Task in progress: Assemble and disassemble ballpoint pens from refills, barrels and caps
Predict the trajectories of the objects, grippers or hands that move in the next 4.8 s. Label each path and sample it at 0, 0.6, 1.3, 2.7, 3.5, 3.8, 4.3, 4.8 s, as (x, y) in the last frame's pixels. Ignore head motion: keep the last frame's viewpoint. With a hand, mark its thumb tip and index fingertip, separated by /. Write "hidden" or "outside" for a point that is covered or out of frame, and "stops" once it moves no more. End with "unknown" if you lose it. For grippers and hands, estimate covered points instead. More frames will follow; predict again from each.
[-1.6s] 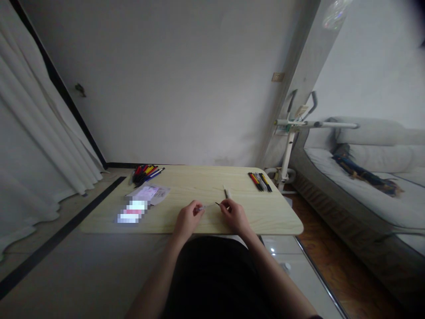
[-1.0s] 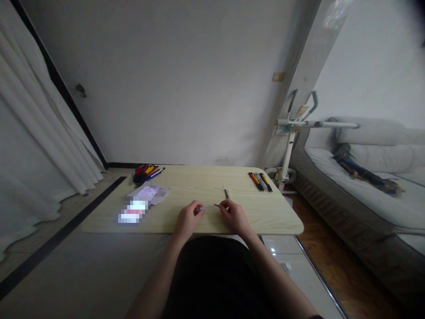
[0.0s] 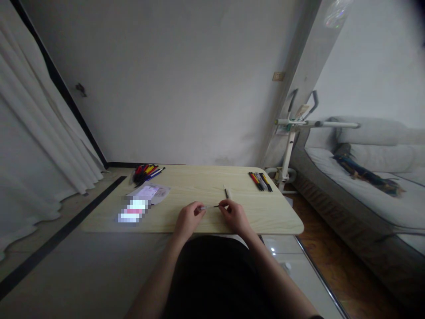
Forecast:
clear pen barrel: (207, 208) (207, 208) (207, 209) (203, 200) (195, 197) (196, 198) (196, 200) (200, 203)
left hand: (205, 211)/(205, 209) (206, 211)/(207, 208) (207, 212)/(208, 208) (204, 208)/(204, 205) (198, 202)/(197, 200) (199, 203)/(199, 202) (197, 201)/(199, 202) (203, 207)/(203, 205)

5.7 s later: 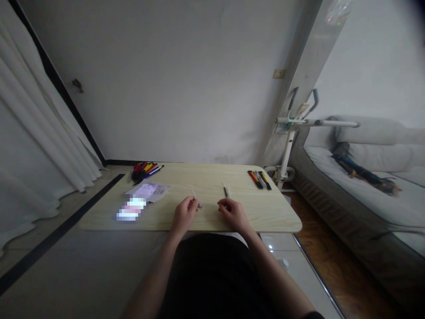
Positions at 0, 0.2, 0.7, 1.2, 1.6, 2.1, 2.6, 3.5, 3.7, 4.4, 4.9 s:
thin black pen refill: (225, 191) (225, 191) (225, 191) (225, 191) (225, 191) (225, 191) (225, 191) (222, 193) (222, 193) (219, 200) (216, 201)
right hand: (222, 207)/(218, 205) (222, 207)/(217, 205) (222, 207)/(218, 206) (222, 207)/(218, 205) (227, 203)/(223, 198) (230, 201)/(226, 196) (228, 202)/(226, 200) (227, 203)/(222, 197) (227, 204)/(222, 197) (227, 206)/(220, 202) (225, 208)/(218, 207)

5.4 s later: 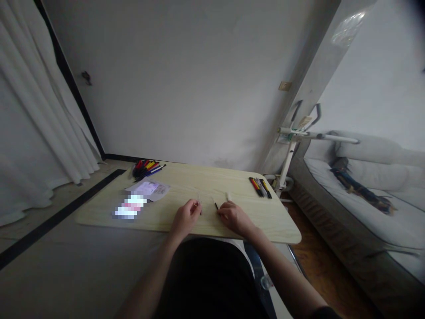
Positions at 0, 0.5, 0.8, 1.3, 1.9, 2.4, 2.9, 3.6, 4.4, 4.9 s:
thin black pen refill: (216, 207) (219, 215) (219, 221) (222, 225) (218, 230) (229, 217) (230, 205) stops
right hand: (221, 215)/(217, 218) (223, 222)/(217, 222) (223, 228)/(216, 226) (225, 239)/(215, 230) (220, 245)/(212, 238) (229, 219)/(225, 214) (238, 203)/(236, 203) (239, 201)/(237, 202) (238, 202)/(236, 203) (236, 203)/(233, 203)

